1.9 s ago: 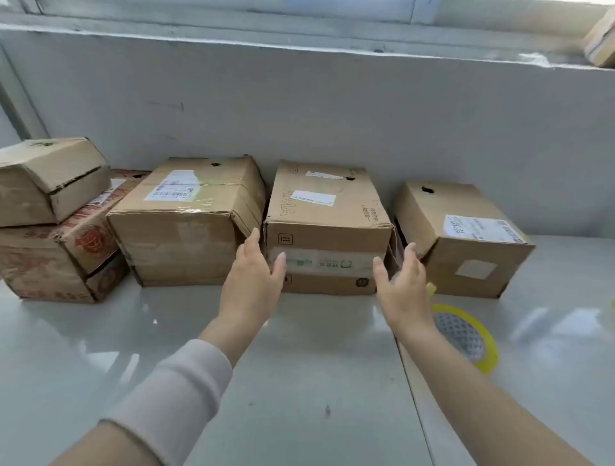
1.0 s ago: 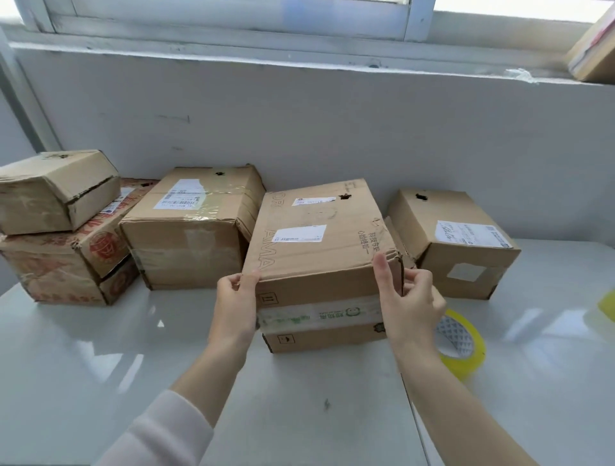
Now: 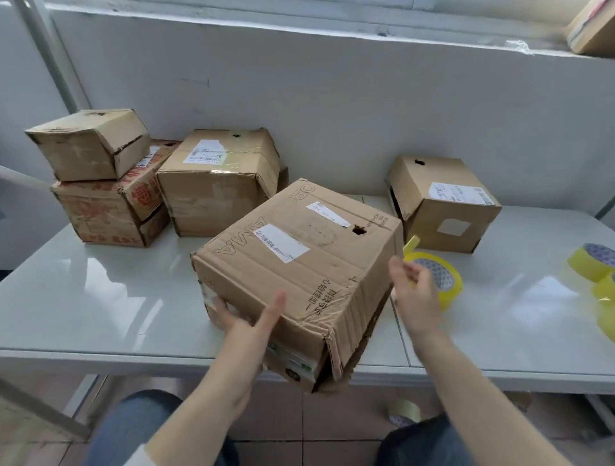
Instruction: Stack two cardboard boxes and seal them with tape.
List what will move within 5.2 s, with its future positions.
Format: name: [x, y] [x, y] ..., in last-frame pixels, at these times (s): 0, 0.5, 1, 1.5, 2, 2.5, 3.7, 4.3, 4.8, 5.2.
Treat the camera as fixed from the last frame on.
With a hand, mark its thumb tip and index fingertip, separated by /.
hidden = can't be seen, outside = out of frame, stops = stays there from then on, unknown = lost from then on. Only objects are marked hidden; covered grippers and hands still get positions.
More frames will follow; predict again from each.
brown cardboard box with two white labels: [300, 279] [302, 276] [304, 292] [297, 287] [302, 275] [304, 269] [295, 282] [286, 275] stops
left hand: [284, 293]/[218, 277] [237, 257]/[188, 248] [232, 289]/[230, 301] [252, 232]/[253, 221] [250, 273]/[211, 252] [313, 262]/[265, 215] [330, 259]/[283, 216] [435, 263]/[435, 233] [413, 277]/[380, 275] [416, 273]/[397, 273]
right hand: [389, 252]/[394, 258] [380, 237]/[408, 232] [360, 235]/[354, 221] [369, 247]/[389, 240] [383, 239]/[387, 251] [364, 251]/[374, 244] [351, 265]/[378, 245] [491, 299]/[495, 278] [479, 285]/[477, 267] [481, 263]/[480, 247]

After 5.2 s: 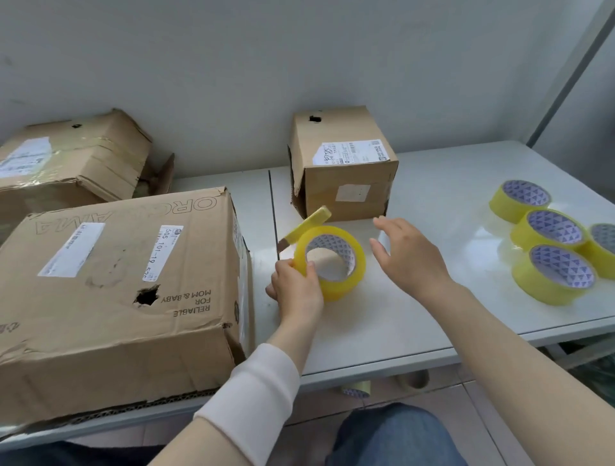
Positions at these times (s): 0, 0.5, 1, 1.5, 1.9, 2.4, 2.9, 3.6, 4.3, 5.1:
thick bright yellow tape roll: [330, 262] [372, 273] [364, 286] [359, 294] [356, 292] [356, 293] [355, 290] [363, 291] [341, 288] [66, 222]
yellow utility knife: [305, 228] [381, 242] [373, 243] [362, 243] [360, 241] [367, 241] [365, 243] [371, 234] [385, 274] [385, 274]
left hand: [305, 260]/[290, 261] [376, 293]/[349, 245] [364, 257]/[359, 239] [363, 243]/[354, 237] [364, 245]/[356, 240] [364, 245]/[358, 247] [356, 247]/[360, 249] [354, 245]/[358, 253] [350, 219]/[341, 233] [87, 92]/[52, 98]
right hand: [372, 236]/[375, 215] [375, 223]/[374, 219] [376, 244]/[377, 242] [371, 234]/[369, 236] [368, 231]/[372, 236] [370, 244]/[369, 235] [378, 252]/[388, 242] [396, 253]/[405, 256] [405, 240]/[398, 245] [56, 272]/[70, 228]

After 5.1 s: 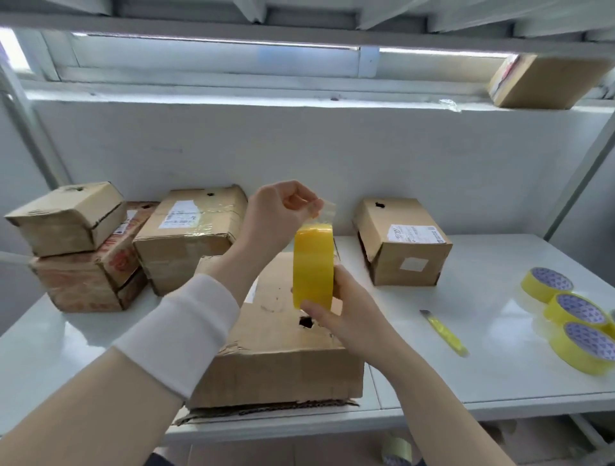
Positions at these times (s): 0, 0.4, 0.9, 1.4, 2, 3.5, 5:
thick bright yellow tape roll: [313, 267] [312, 276] [313, 292] [321, 287] [318, 287] [309, 294] [322, 340]
left hand: [323, 200]/[319, 205] [313, 204]/[309, 212] [307, 194]/[300, 204] [321, 177]/[316, 183] [322, 159]/[315, 164] [294, 259]/[289, 259] [313, 249]/[306, 254]
right hand: [297, 295]/[306, 271] [303, 285]/[309, 276] [308, 300]/[308, 303] [300, 319]/[307, 292] [296, 303]/[303, 286] [308, 253]/[296, 274] [288, 366]/[304, 349]

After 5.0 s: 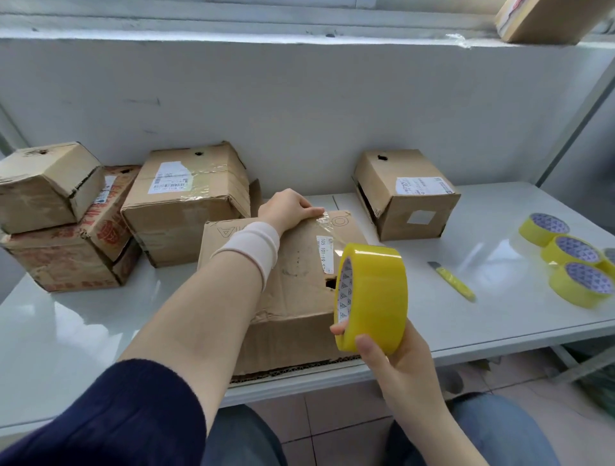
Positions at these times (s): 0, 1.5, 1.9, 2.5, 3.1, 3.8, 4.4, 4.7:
thick bright yellow tape roll: [371, 299] [381, 398] [383, 396] [384, 389] [416, 395] [427, 368] [474, 358] [526, 321]
left hand: [324, 207]/[315, 212] [342, 338]/[346, 341] [354, 332]/[355, 337] [343, 311]/[352, 320] [353, 326]/[364, 338] [412, 356]/[404, 334] [493, 339]/[472, 308] [521, 289]/[504, 285]
right hand: [347, 330]/[344, 309] [384, 426]/[362, 379] [385, 426]/[363, 383] [377, 403]/[368, 385] [428, 428]/[396, 386] [414, 424]/[414, 404] [445, 398]/[453, 383] [518, 355]/[532, 338]

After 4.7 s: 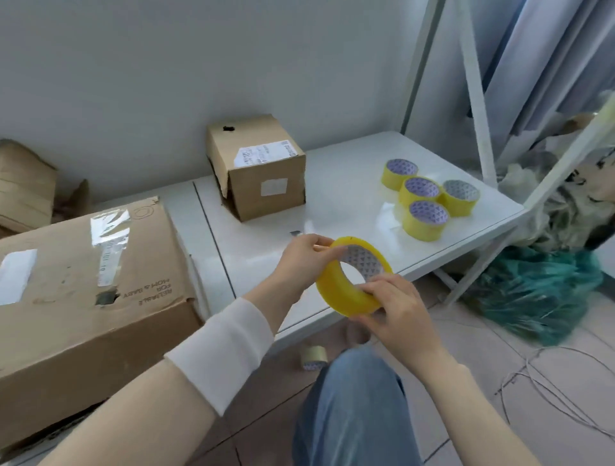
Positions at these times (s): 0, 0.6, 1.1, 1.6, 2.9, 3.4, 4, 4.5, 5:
thick bright yellow tape roll: [353, 276] [379, 225] [375, 230] stops
thin pale yellow tape roll: [426, 220] [423, 220] [407, 212] [254, 218] [112, 275] [102, 293] [68, 314] [120, 311] [117, 270]
left hand: [345, 245]/[337, 243] [358, 204]/[357, 209] [389, 168]/[391, 168] [221, 196]/[207, 169] [10, 218]/outside [49, 201]/[15, 209] outside [49, 136]/[38, 142] [125, 197]/[115, 200]
right hand: [352, 311]/[361, 291] [423, 230]/[425, 225] [419, 234]/[422, 224] [263, 250]/[269, 243] [101, 299]/[127, 285] [24, 302]/[65, 301] outside/[21, 322] outside/[23, 302] [56, 221]/[75, 251]

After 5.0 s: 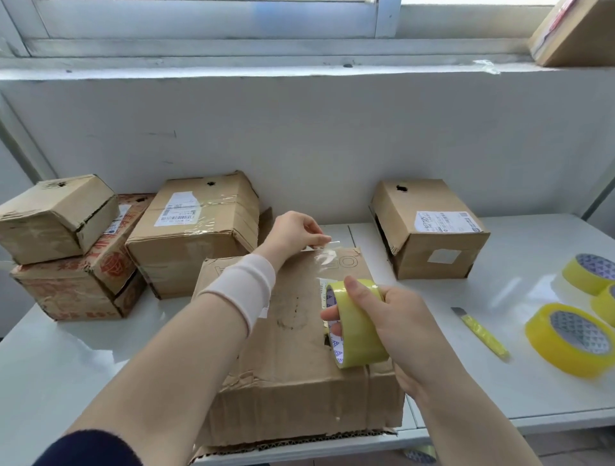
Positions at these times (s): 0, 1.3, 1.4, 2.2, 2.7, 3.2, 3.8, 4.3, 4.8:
brown cardboard box with two white labels: [298, 351] [298, 351] [298, 351] [298, 351] [298, 351] [298, 351] [298, 351] [290, 343] [306, 304]
thin pale yellow tape roll: [357, 323] [364, 382] [366, 374] outside [361, 465] outside outside [369, 439] [371, 256]
left hand: [329, 241]/[321, 241] [338, 247]/[328, 254] [337, 245]/[329, 252] [336, 244]/[331, 248] [312, 397]/[338, 342] [340, 377]/[353, 329] [359, 363]/[366, 308] [307, 341]/[317, 302] [313, 255]/[305, 223]
right hand: [341, 273]/[332, 296] [365, 398]/[360, 369] [358, 397]/[353, 374] outside/[350, 451] [351, 458]/[340, 442] outside/[343, 451] outside/[345, 447] [361, 444]/[351, 414] [381, 235]/[365, 238]

